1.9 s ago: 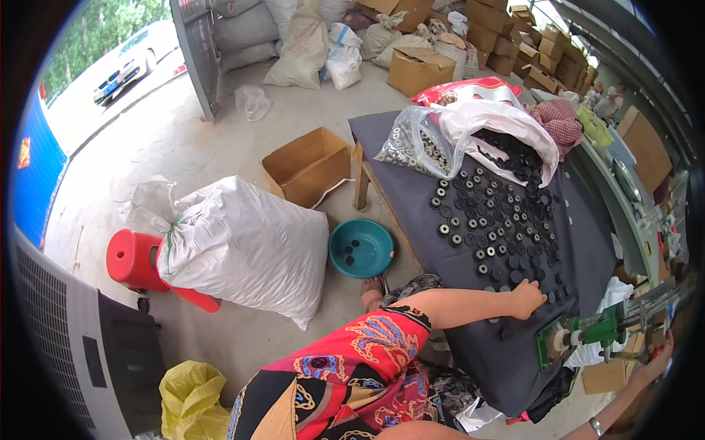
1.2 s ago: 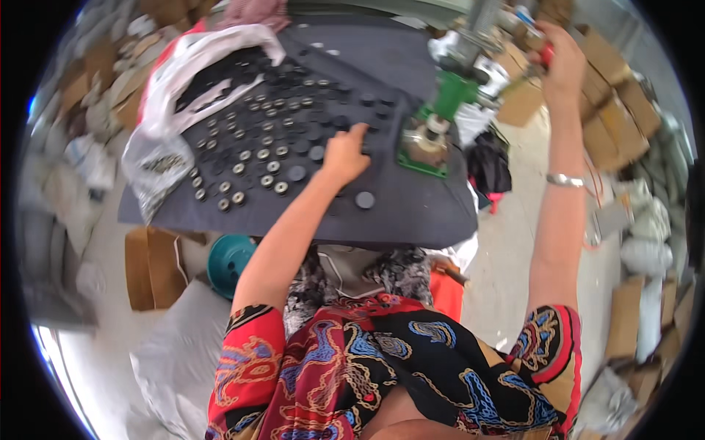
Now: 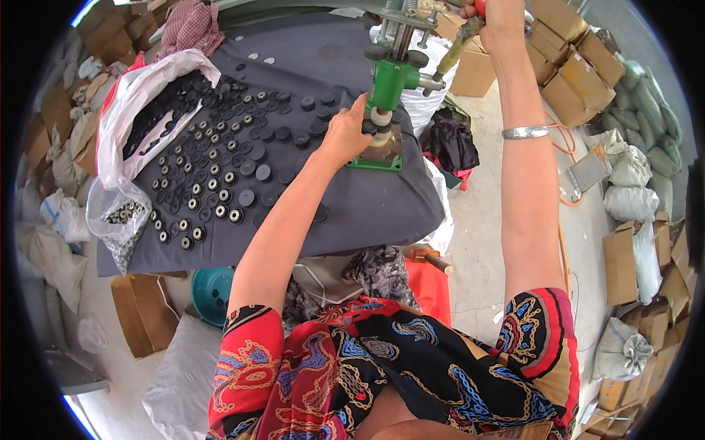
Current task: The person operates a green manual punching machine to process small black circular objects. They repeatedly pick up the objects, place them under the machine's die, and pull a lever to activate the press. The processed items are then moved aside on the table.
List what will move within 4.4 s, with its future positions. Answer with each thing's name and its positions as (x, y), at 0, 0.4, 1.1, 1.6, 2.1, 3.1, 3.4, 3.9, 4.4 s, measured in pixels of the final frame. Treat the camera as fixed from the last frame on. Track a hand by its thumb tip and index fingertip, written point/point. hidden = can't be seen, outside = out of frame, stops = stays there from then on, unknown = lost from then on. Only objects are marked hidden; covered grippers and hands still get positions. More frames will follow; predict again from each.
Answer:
press lever with red knob: (458, 46) (459, 46) (442, 130) (449, 115) (447, 119) (461, 59) (461, 59) (462, 64) (443, 127)
black round cap: hidden hidden hidden hidden hidden (352, 131) (370, 126) (374, 124) hidden
left hand: (364, 134)/(364, 94) (378, 132)/(367, 89) (326, 125)/(323, 96) (292, 175)/(293, 154) (285, 178)/(292, 159) (352, 142)/(349, 97) (369, 136)/(360, 89) (378, 133)/(359, 87) (325, 141)/(325, 112)
right hand: outside outside (445, 168)/(435, 160) (461, 136)/(449, 126) (454, 149)/(441, 143) (493, 10)/(473, 6) (493, 10)/(473, 5) (493, 17)/(471, 12) (444, 165)/(434, 158)

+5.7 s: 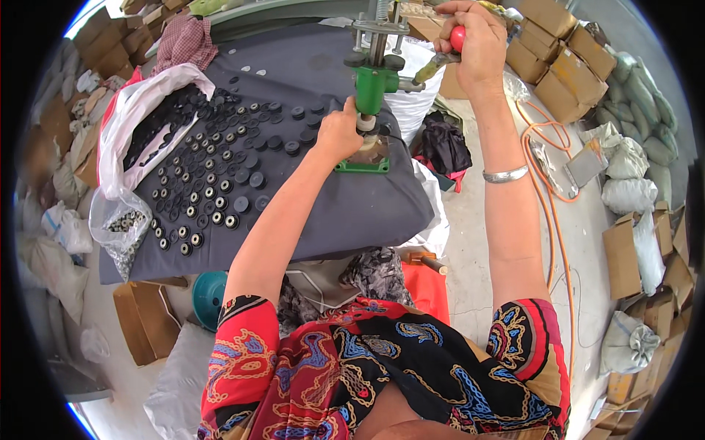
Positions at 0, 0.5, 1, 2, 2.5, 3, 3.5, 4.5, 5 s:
press lever with red knob: (434, 66) (431, 93) (426, 117) (430, 77) (434, 76) (432, 78) (430, 77) (431, 70) (431, 69)
black round cap: (281, 208) (281, 208) (281, 208) (308, 193) (321, 185) stops
left hand: (354, 134)/(349, 98) (360, 139)/(340, 100) (281, 160)/(282, 142) (315, 197)/(314, 182) (313, 181)/(315, 166) (315, 201)/(318, 176) (317, 200)/(312, 167) (324, 196)/(306, 156) (321, 195)/(301, 153)
right hand: (461, 15)/(441, 11) (461, 79)/(439, 70) (441, 135)/(427, 128) (464, 39)/(445, 35) (464, 35)/(443, 29) (465, 34)/(446, 33) (463, 34)/(443, 31) (466, 18)/(447, 16) (467, 19)/(450, 17)

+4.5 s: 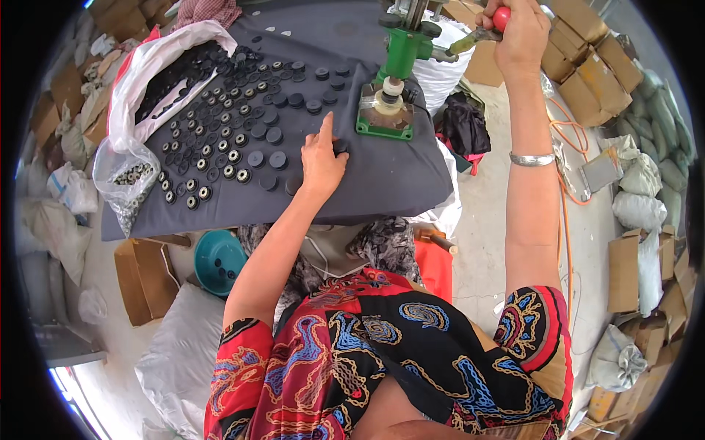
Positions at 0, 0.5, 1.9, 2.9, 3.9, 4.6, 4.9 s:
press lever with red knob: (469, 41) (469, 40) (470, 28) (464, 63) (466, 62) (467, 60) (471, 42)
black round cap: (339, 146) (338, 145) (388, 97) (383, 98) hidden hidden hidden
left hand: (342, 158)/(328, 115) (339, 156)/(323, 111) (388, 105)/(376, 58) (384, 105)/(368, 63) (297, 194)/(296, 173) (303, 194)/(299, 181) (302, 199)/(299, 187)
right hand: outside outside outside (492, 68)/(473, 59) (500, 47)/(480, 36) (505, 46)/(485, 36) (508, 4)/outside

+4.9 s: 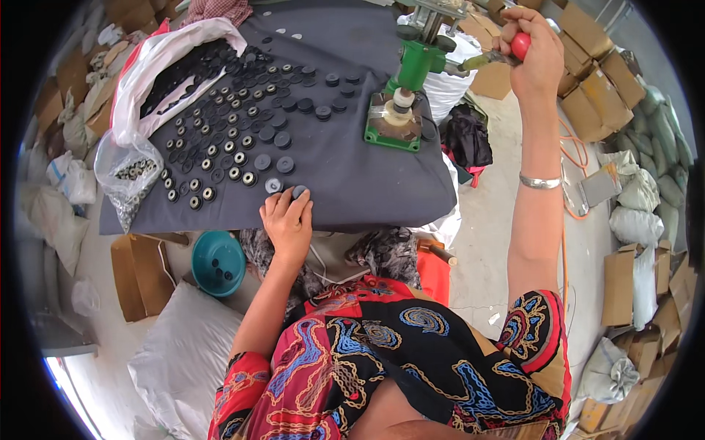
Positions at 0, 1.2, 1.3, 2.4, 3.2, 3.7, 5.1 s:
press lever with red knob: (485, 59) (485, 58) (484, 51) (477, 86) (482, 65) (484, 63) (464, 109)
black round cap: (300, 192) (308, 188) (343, 148) (389, 108) hidden hidden hidden
black round cap: (273, 185) (273, 185) (273, 185) (273, 185) (276, 188) (278, 184) (371, 129)
left hand: (307, 205)/(305, 193) (315, 197)/(310, 184) (348, 156)/(343, 140) (394, 116)/(383, 85) (283, 195)/(274, 176) (285, 191)/(279, 175) (375, 138)/(374, 112)
right hand: (523, 24)/(504, 15) (530, 24)/(515, 18) (524, 8)/(507, 4) (506, 100)/(489, 92) (523, 34)/(504, 25) (524, 31)/(504, 22) (466, 151)/(456, 144)

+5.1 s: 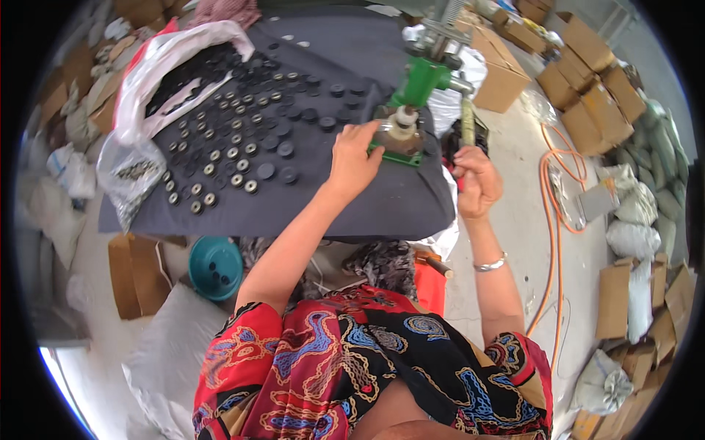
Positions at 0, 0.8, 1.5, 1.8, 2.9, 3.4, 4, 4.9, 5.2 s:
press lever with red knob: (467, 128) (484, 98) (488, 73) (492, 74) (483, 90) (470, 126) (487, 87) (488, 80) (490, 80)
black round cap: (289, 175) (295, 178) (366, 139) (396, 122) (396, 118) hidden hidden hidden hidden
black round cap: (285, 148) (285, 148) (285, 148) (285, 148) (285, 148) (293, 151) (304, 155) (394, 122) (401, 120)
left hand: (378, 151)/(378, 125) (295, 184)/(290, 166) (366, 151)/(360, 121) (390, 130)/(387, 100) (404, 128)/(385, 96) (317, 150)/(308, 130) (309, 162)/(301, 142) (389, 131)/(386, 102) (398, 127)/(392, 96)
right hand: (467, 170)/(458, 162) (516, 87)/(497, 76) (528, 36)/(510, 27) (529, 38)/(509, 28) (518, 79)/(501, 73) (473, 158)/(462, 152) (524, 62)/(507, 54) (528, 48)/(508, 39) (530, 49)/(510, 39)

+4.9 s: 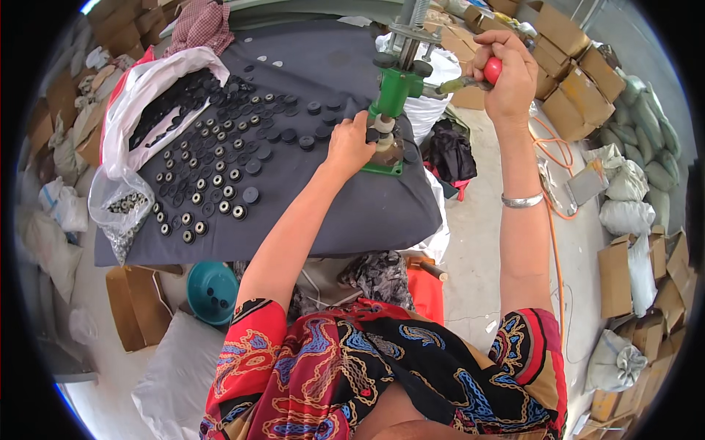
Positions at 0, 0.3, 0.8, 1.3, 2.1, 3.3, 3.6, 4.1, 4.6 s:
press lever with red knob: (459, 84) (461, 84) (439, 134) (453, 110) (460, 90) (463, 79) (460, 89) (445, 132) (446, 138)
black round cap: (251, 195) (251, 195) (251, 195) (251, 194) (250, 192) (380, 133) (381, 132) hidden hidden
left hand: (369, 143)/(364, 115) (378, 139)/(370, 109) (376, 143)/(362, 112) (257, 199)/(252, 182) (263, 200)/(257, 184) (379, 142)/(375, 114) (381, 139)/(371, 110) (327, 145)/(327, 129) (311, 160)/(311, 145)
right hand: (497, 47)/(476, 40) (499, 47)/(478, 40) (447, 176)/(436, 170) (482, 110)/(467, 104) (502, 55)/(482, 48) (498, 40)/(477, 34) (498, 65)/(478, 58) (445, 173)/(436, 169) (446, 173)/(437, 171)

